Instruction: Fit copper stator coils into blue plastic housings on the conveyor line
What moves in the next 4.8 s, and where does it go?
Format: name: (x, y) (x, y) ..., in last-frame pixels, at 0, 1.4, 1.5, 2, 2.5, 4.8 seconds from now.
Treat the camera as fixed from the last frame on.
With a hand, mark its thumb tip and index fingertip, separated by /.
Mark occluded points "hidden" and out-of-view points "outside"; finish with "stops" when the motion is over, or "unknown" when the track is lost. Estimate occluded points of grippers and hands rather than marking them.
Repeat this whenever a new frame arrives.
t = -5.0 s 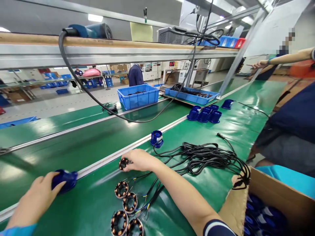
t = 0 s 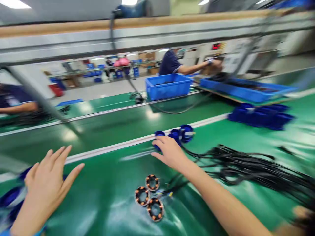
copper stator coil: (153, 183) (149, 164) (149, 166) (150, 159) (152, 152) (152, 152)
copper stator coil: (142, 196) (142, 196) (142, 196) (142, 196) (141, 195) (151, 178)
copper stator coil: (155, 209) (155, 209) (155, 209) (155, 209) (155, 209) outside
blue plastic housing: hidden (149, 168) (147, 168) (149, 163) (152, 156) (152, 156)
blue plastic housing: hidden hidden hidden (18, 216) (80, 193) (152, 181)
blue plastic housing: hidden hidden hidden outside hidden (100, 227)
right hand: (154, 155)/(153, 147) (149, 174)/(145, 154) (148, 177)/(148, 160) (150, 166)/(147, 154) (134, 217)/(141, 197) outside/(160, 230)

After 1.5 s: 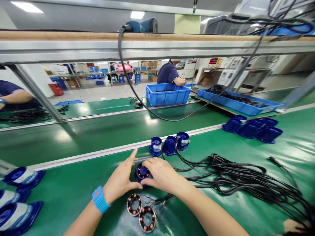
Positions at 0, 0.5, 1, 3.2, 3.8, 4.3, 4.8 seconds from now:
copper stator coil: (144, 172) (145, 165) (148, 158) stops
copper stator coil: (134, 205) (134, 205) (134, 204) (145, 185) stops
copper stator coil: (147, 219) (147, 219) (147, 219) outside (184, 233) (172, 220) (172, 219)
blue plastic housing: (142, 175) (145, 169) (148, 163) stops
blue plastic housing: hidden outside (70, 198) (146, 189) stops
blue plastic housing: hidden outside hidden outside (164, 223) (167, 222) (171, 223)
left hand: (141, 186)/(136, 149) (67, 185)/(64, 161) (80, 198)/(78, 179) outside/(88, 218) outside/(170, 207) outside/(168, 208) outside/(172, 204)
right hand: (142, 184)/(143, 166) (145, 172)/(143, 160) (125, 227)/(133, 206) outside outside/(180, 215) outside/(175, 206) outside/(179, 198)

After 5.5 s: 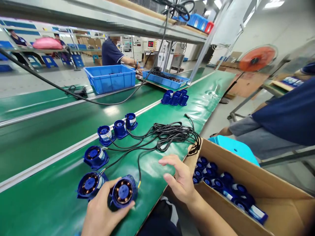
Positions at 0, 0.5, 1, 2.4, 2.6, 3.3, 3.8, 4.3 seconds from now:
black power cable bundle: (175, 134) (175, 134) (169, 133) (246, 107) (242, 107) (243, 107) (245, 99) (213, 117)
copper stator coil: (123, 191) (120, 190) (104, 196) (163, 116) (165, 114) (180, 112) (186, 103) (187, 104)
blue plastic housing: (124, 192) (122, 193) (107, 199) (163, 119) (165, 116) (179, 114) (185, 107) (185, 108)
left hand: (131, 196)/(119, 179) (126, 195)/(119, 182) (106, 200)/(82, 184) (166, 125)/(157, 111) (169, 122)/(158, 109) (184, 120)/(169, 108) (189, 112)/(175, 103) (189, 111)/(179, 105)
right hand: (165, 172)/(160, 161) (166, 149)/(168, 131) (175, 139)/(167, 126) (247, 114)/(262, 103) (243, 115)/(257, 106) (240, 112)/(250, 108) (241, 106)/(255, 102) (214, 116)/(219, 113)

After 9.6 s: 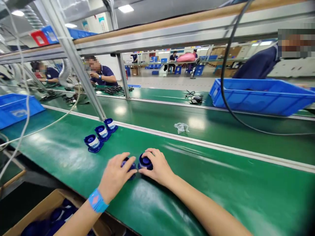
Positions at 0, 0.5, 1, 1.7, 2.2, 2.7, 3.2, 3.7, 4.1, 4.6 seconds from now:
blue plastic housing: (129, 167) (127, 171) (132, 172) (139, 171) (116, 140) stops
blue plastic housing: (146, 163) (150, 160) (148, 158) (149, 160) (121, 131) stops
left hand: (136, 171)/(135, 161) (126, 174)/(121, 174) (134, 175)/(138, 153) (149, 183)/(155, 155) (125, 133)/(121, 121) outside outside outside outside (33, 235)/outside
right hand: (141, 172)/(141, 157) (152, 167)/(148, 159) (154, 165)/(155, 157) (157, 158)/(155, 145) (150, 165)/(147, 152) (134, 204)/(126, 196) (133, 206)/(127, 193) (133, 205)/(126, 192) (133, 205)/(127, 192) (130, 203)/(125, 191)

